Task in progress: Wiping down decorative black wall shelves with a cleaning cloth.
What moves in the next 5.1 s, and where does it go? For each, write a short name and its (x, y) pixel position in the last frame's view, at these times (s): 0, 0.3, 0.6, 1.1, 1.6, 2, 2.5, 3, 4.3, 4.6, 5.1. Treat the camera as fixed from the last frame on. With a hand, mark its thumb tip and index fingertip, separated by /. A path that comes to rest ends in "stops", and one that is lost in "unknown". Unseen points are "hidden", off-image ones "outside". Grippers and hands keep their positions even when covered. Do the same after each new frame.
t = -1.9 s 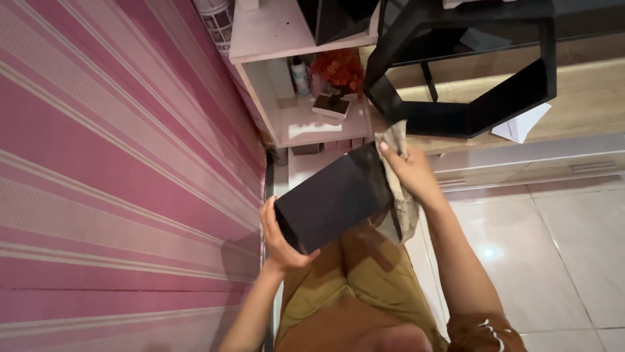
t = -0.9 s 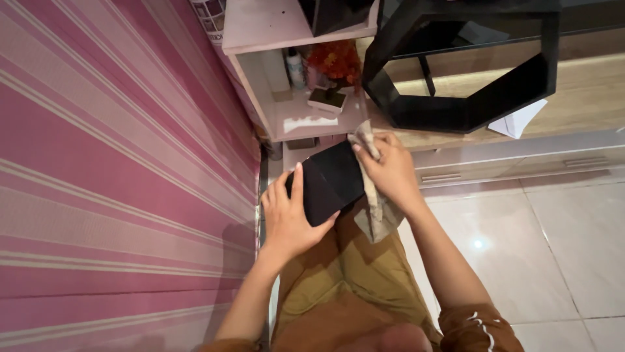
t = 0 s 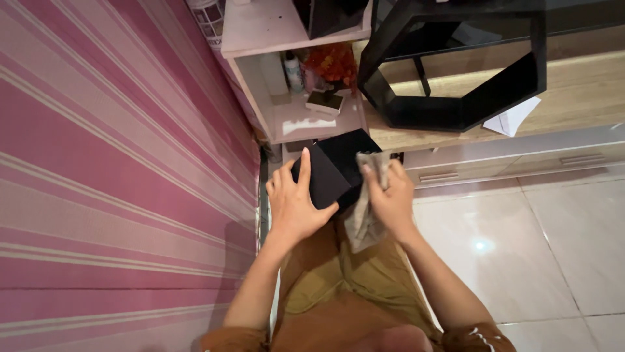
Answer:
small black hexagonal shelf: (337, 171) (337, 168) (337, 166) (335, 164) (329, 174) (323, 194) (326, 195) (317, 187) (322, 198) stops
beige cleaning cloth: (365, 203) (355, 205) (372, 193) (355, 186) (375, 198) (360, 212) (375, 193) (384, 207) (363, 243) (379, 229) (366, 240)
left hand: (334, 205)/(305, 147) (334, 206)/(304, 148) (334, 204)/(302, 146) (331, 201)/(298, 145) (325, 210)/(296, 153) (324, 228)/(302, 172) (321, 232)/(298, 179) (327, 234)/(331, 211) (353, 246)/(340, 238) (354, 245)/(338, 243) (356, 246)/(338, 242)
right hand: (368, 167)/(369, 166) (356, 176)/(357, 173) (388, 159)/(390, 157) (350, 177)/(357, 170) (371, 161)/(372, 155) (318, 178)/(317, 166) (352, 146)/(359, 146) (368, 172)/(372, 170) (359, 238)/(358, 228) (371, 198)/(379, 199) (361, 235)/(356, 224)

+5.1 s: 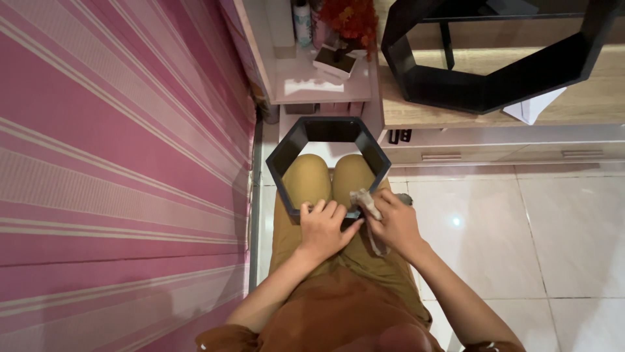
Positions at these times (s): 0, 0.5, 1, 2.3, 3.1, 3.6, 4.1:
beige cleaning cloth: (370, 216) (396, 207) (381, 216) (386, 192) (388, 192) (383, 204) (384, 204)
left hand: (359, 221)/(341, 216) (342, 228)/(322, 221) (364, 219)/(350, 212) (347, 226)/(328, 217) (350, 227)/(332, 218) (351, 229)/(334, 221) (355, 231)/(337, 217)
right hand: (365, 210)/(362, 198) (392, 169)/(397, 166) (374, 197)/(372, 188) (380, 150)/(387, 157) (388, 149)/(385, 158) (385, 166)/(380, 169) (385, 165)/(381, 165)

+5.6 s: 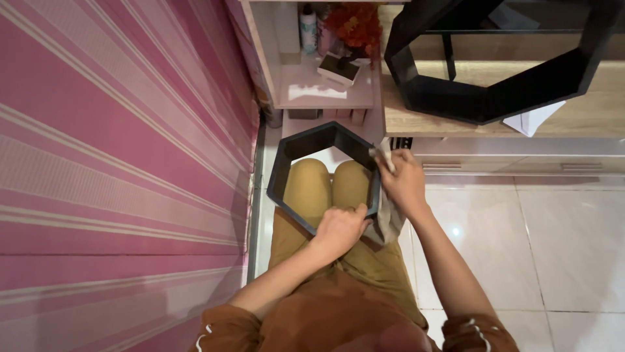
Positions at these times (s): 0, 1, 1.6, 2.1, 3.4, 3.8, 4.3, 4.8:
small black hexagonal shelf: (325, 178) (326, 177) (325, 177) (312, 164) (286, 66) (276, 46) outside outside
beige cleaning cloth: (387, 203) (386, 218) (382, 217) (365, 237) (355, 207) (344, 187) (317, 154) (296, 117)
left hand: (370, 223)/(358, 216) (370, 223)/(360, 217) (370, 222)/(358, 217) (359, 196)/(338, 192) (261, 50)/(271, 41) (247, 21)/(261, 11) outside outside
right hand: (377, 160)/(381, 158) (383, 178)/(387, 177) (385, 178)/(386, 181) (371, 200)/(367, 203) (341, 170)/(356, 150) (324, 147)/(326, 128) (298, 118)/(304, 82) (278, 67)/(283, 44)

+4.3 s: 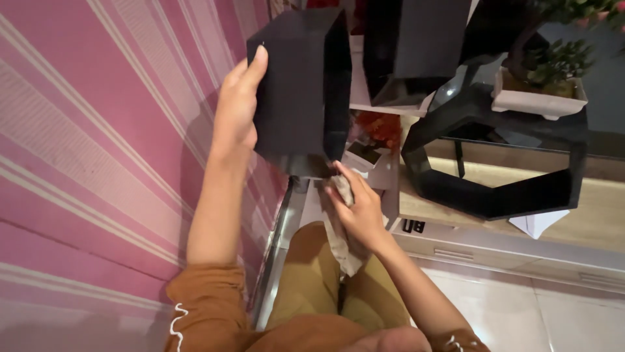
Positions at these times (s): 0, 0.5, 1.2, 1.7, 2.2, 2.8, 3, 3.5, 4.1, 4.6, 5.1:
small black hexagonal shelf: (300, 93) (301, 66) (307, 54) (319, 41) (316, 39) (316, 39) (317, 29) stops
medium black hexagonal shelf: (414, 51) (414, 51) (414, 51) (414, 51) (414, 51) (414, 51) (414, 51) (414, 51) (448, 8) (465, 23) (449, 70)
beige cleaning cloth: (340, 225) (327, 192) (329, 179) (340, 148) (336, 159) (341, 197) (348, 197) (362, 201) (371, 203) (374, 210) (380, 229)
left hand: (260, 51)/(280, 55) outside/(296, 7) outside (285, 7)/(289, 25) (303, 19)/(282, 24) (300, 11)/(272, 1) (330, 17)/outside (444, 30)/outside (417, 6)/(407, 10) (407, 20)/(401, 33) (371, 69)/(374, 84)
right hand: (329, 191)/(338, 164) (319, 150)/(327, 135) (323, 132)/(328, 125) (333, 94)/(336, 90) (334, 115)/(346, 94) (345, 159)/(347, 149) (353, 161)/(355, 150) (377, 164)/(380, 155) (394, 176)/(398, 172) (399, 189)/(401, 185) (410, 206)/(414, 201)

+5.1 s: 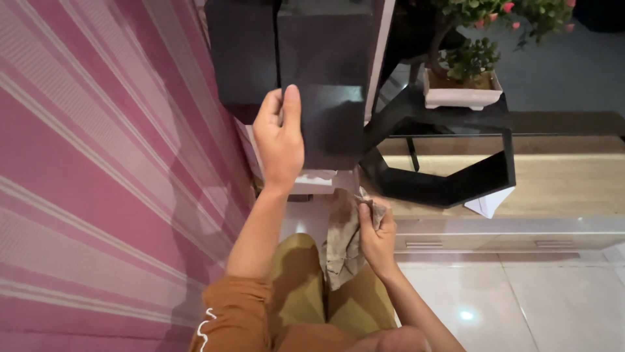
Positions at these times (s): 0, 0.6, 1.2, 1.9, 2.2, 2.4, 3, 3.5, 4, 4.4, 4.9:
medium black hexagonal shelf: (324, 88) (327, 137) (321, 197) (309, 214) (307, 217) stops
beige cleaning cloth: (345, 235) (380, 262) (355, 296) (335, 308) stops
left hand: (293, 91)/(300, 103) (271, 161)/(280, 169) (273, 212)/(280, 214) (265, 229)/(270, 229) (262, 238)/(264, 235) (260, 238)/(263, 230) (252, 226)/(246, 244) stops
right hand: (363, 207)/(366, 202) (364, 217)/(371, 208) (307, 308)/(303, 286) (334, 252)/(333, 246) (331, 252)/(331, 248) (327, 249)/(329, 247) (316, 242)/(315, 241) (306, 250)/(307, 245) (311, 241)/(313, 239) (323, 249)/(319, 243) (315, 249)/(312, 245)

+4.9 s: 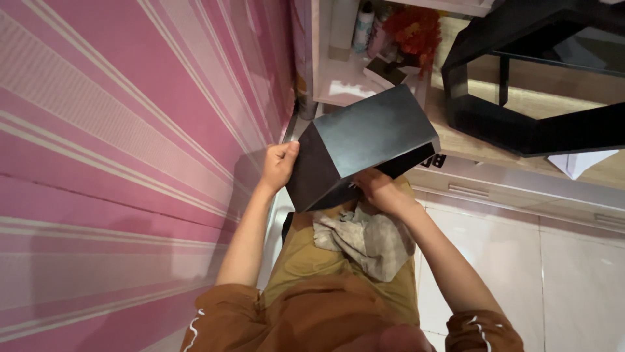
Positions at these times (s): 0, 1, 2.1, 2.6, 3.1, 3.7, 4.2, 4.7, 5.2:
beige cleaning cloth: (365, 241) (365, 241) (365, 241) (365, 241) (365, 241) (368, 238) (388, 221) (372, 145) (396, 141)
bunch of small screws and wall plugs: (353, 185) (370, 181) (449, 138) (446, 135) (449, 140) stops
left hand: (296, 143)/(287, 161) (291, 144)/(284, 162) (286, 143)/(282, 163) (288, 143)/(281, 164) (289, 145)/(287, 163) (302, 131)/(302, 138) (316, 114)/(313, 132) (318, 116)/(321, 133) (318, 119)/(313, 139)
right hand: (359, 183)/(356, 177) (378, 190)/(374, 183) (447, 139)/(449, 137) (445, 137)/(448, 133) (436, 182)/(429, 175) (339, 245)/(344, 223) (394, 211)/(392, 197) (362, 181)/(358, 133) (369, 164)/(366, 129)

